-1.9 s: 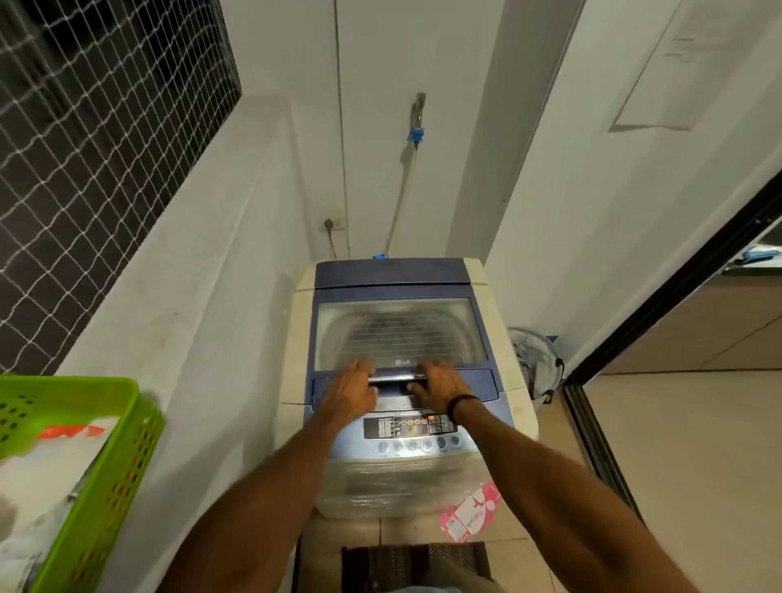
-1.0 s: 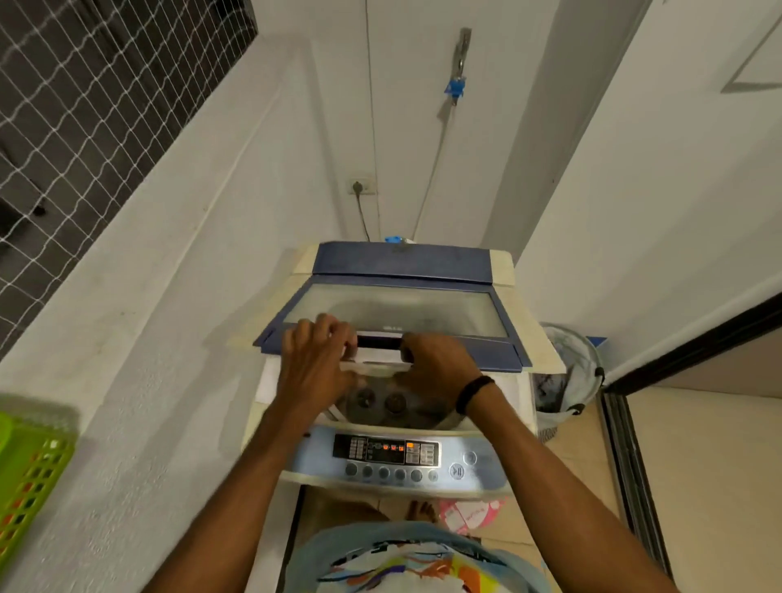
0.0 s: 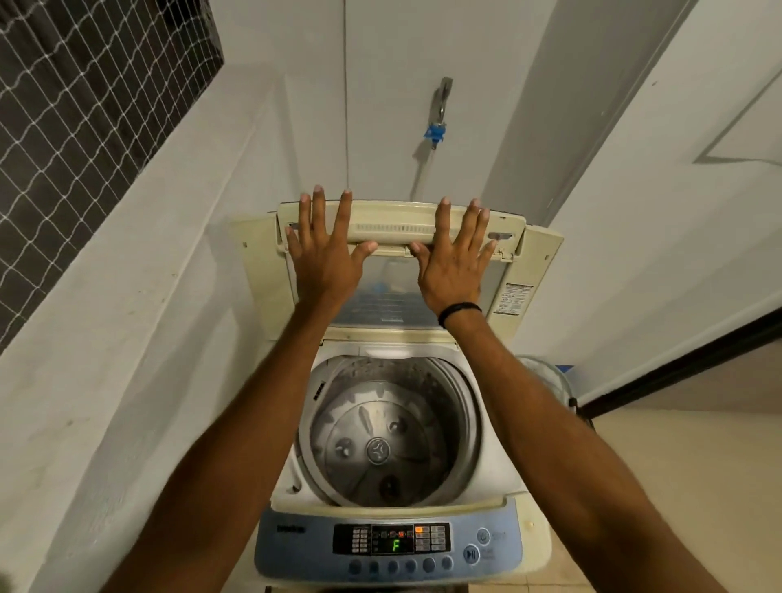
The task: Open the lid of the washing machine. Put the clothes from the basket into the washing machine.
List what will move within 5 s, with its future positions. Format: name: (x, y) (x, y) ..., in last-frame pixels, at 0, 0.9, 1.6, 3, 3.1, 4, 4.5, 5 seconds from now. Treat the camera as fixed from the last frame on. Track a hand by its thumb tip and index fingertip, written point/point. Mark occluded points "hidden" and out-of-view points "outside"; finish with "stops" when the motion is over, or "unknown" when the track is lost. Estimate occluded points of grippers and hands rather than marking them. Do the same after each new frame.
washing machine lid: (393, 275) (381, 296) stops
light blue denim clothes: (533, 411) (533, 411) (533, 411) (588, 359) (609, 368) (625, 305) (441, 332) (391, 346)
left hand: (373, 243)/(342, 197) (421, 360)/(400, 333) (597, 439)/(588, 438) (586, 348)/(590, 354) unknown
right hand: (416, 244)/(451, 209) (520, 360)/(525, 341) (611, 436)/(606, 444) (618, 352)/(611, 355) (641, 359)/(649, 359) (674, 281)/(732, 296) unknown

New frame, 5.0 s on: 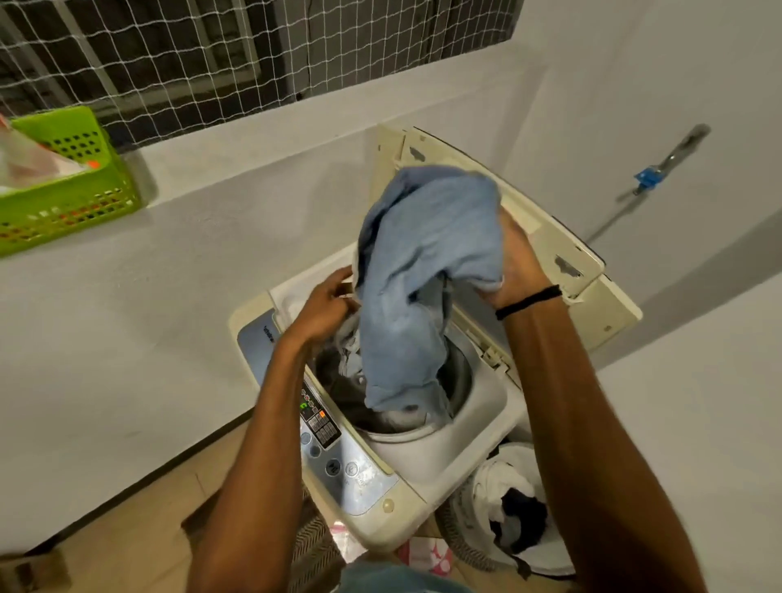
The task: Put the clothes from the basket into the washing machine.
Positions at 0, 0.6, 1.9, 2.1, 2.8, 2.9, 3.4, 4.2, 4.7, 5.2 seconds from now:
light blue denim clothes: (415, 281) (393, 360) hidden hidden hidden hidden hidden (393, 400) stops
white garment: (499, 483) (499, 483) (499, 483) (506, 480) (515, 478) (510, 477) (540, 497) (608, 455) (554, 402) (553, 398)
left hand: (354, 309)/(361, 279) (361, 342)/(351, 330) (494, 503)/(497, 500) (495, 501)/(492, 495) (503, 479)/(502, 469) (497, 476)/(495, 467) (528, 503)/(526, 480) (777, 472)/(737, 447) (686, 311)/(659, 325) (638, 375)/(605, 323)

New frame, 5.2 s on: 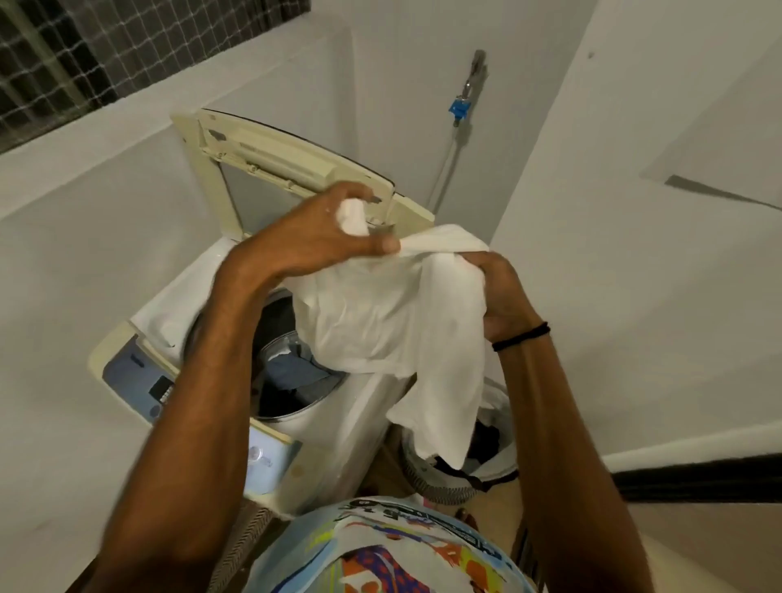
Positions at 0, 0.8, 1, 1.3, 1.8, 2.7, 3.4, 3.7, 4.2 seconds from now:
white garment: (409, 318) (292, 315) (304, 370) stops
white garment: hidden hidden hidden (440, 418) (440, 418) (453, 409) (463, 331) (398, 310) (294, 248)
left hand: (390, 257)/(376, 228) (256, 276)/(231, 273) (318, 329)/(285, 320) (435, 403)/(423, 410) (457, 425)/(455, 435) (455, 427)/(431, 408) (502, 279)/(510, 256) (350, 255)/(347, 229) (69, 172)/(95, 146)
right hand: (453, 255)/(432, 251) (293, 284)/(292, 283) (333, 335)/(330, 331) (443, 398)/(439, 398) (497, 427)/(493, 432) (472, 405)/(468, 400) (491, 339)/(491, 328) (486, 288)/(494, 283) (368, 178)/(359, 159)

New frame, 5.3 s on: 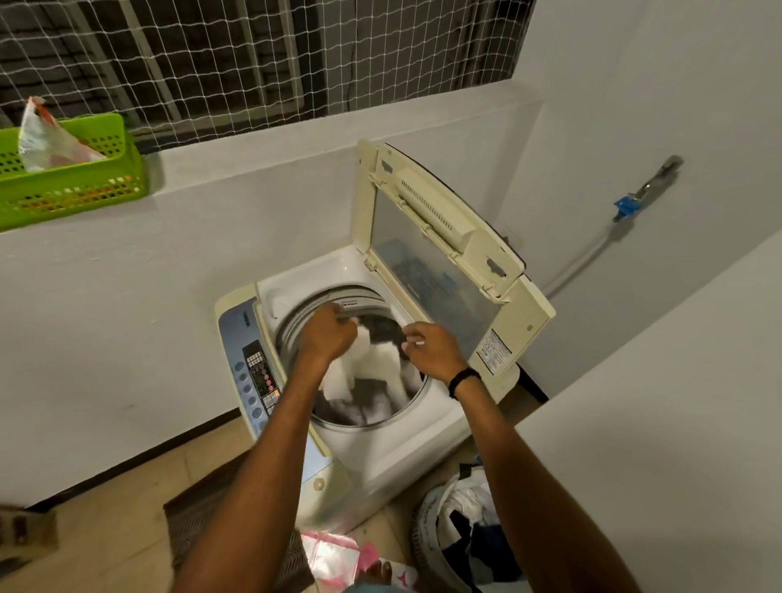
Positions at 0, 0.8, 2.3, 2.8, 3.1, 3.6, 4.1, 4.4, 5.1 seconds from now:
white garment: (364, 370) (375, 392) stops
bunch of blue, navy and grey clothes: (491, 548) (491, 548) (536, 511) (561, 486) (577, 470) (570, 418) (401, 322) (378, 333) (358, 392)
left hand: (358, 320)/(353, 321) (489, 532)/(483, 536) (553, 501)/(561, 501) (577, 521)/(584, 487) (571, 553)/(545, 481) (483, 423)/(503, 390) (348, 313)/(358, 300) (328, 323)/(330, 313) (424, 443)/(430, 438)
right hand: (405, 349)/(403, 337) (540, 555)/(539, 562) (613, 529)/(608, 526) (610, 538)/(609, 534) (617, 511)/(621, 516) (568, 451)/(590, 439) (414, 342)/(410, 323) (388, 337)/(383, 320) (453, 467)/(446, 469)

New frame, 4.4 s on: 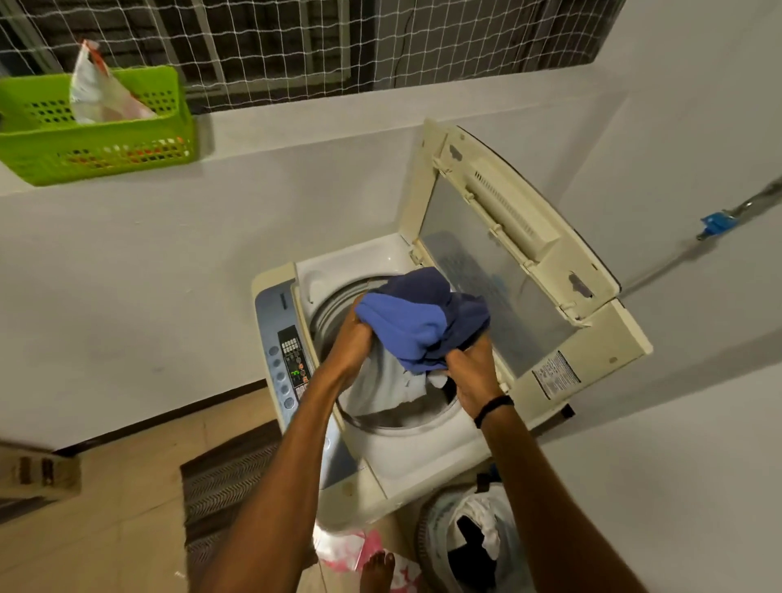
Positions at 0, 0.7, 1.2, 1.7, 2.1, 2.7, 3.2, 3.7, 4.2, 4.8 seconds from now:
bunch of blue, navy and grey clothes: (415, 330) (385, 387) (385, 387) (385, 387) (385, 387) (385, 387) (385, 387) (385, 387) hidden hidden
white garment: (479, 514) (479, 514) (479, 514) (476, 508) (510, 529) (585, 554) (537, 451) (461, 279) (392, 386) (392, 386)
left hand: (377, 322)/(378, 310) (464, 462)/(470, 457) (487, 561)/(492, 566) (475, 528)/(480, 528) (496, 544)/(495, 532) (622, 551)/(628, 544) (586, 424)/(560, 426) (482, 308)/(456, 255) (414, 385)/(394, 360) (523, 547)/(514, 538)
right hand: (440, 345)/(438, 327) (490, 490)/(484, 492) outside (482, 520)/(490, 516) (522, 536)/(516, 534) (645, 591)/(660, 559) (691, 512)/(669, 502) (552, 278)/(520, 265) (465, 405)/(460, 406) (569, 578)/(566, 578)

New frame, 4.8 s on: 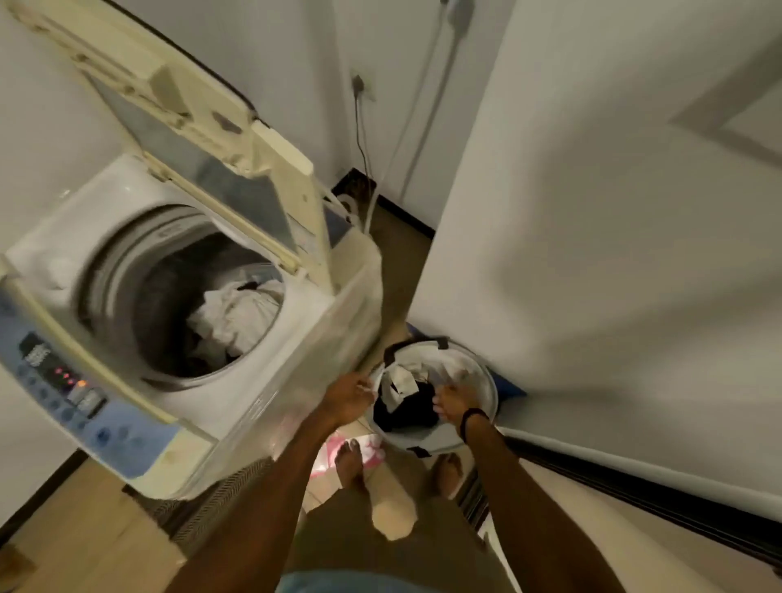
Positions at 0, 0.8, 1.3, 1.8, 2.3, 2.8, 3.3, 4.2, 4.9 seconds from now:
bunch of off-white socks: (400, 383) (404, 372) (399, 378) (383, 396) (177, 318) (213, 333) (213, 333) hidden hidden
black garment: (409, 412) (409, 412) (409, 412) (409, 412) (409, 412) (409, 412) (409, 412) (397, 393) (432, 406)
left hand: (377, 400)/(373, 396) (398, 385)/(398, 379) unknown
right hand: (438, 395)/(436, 397) (392, 379)/(395, 370) unknown

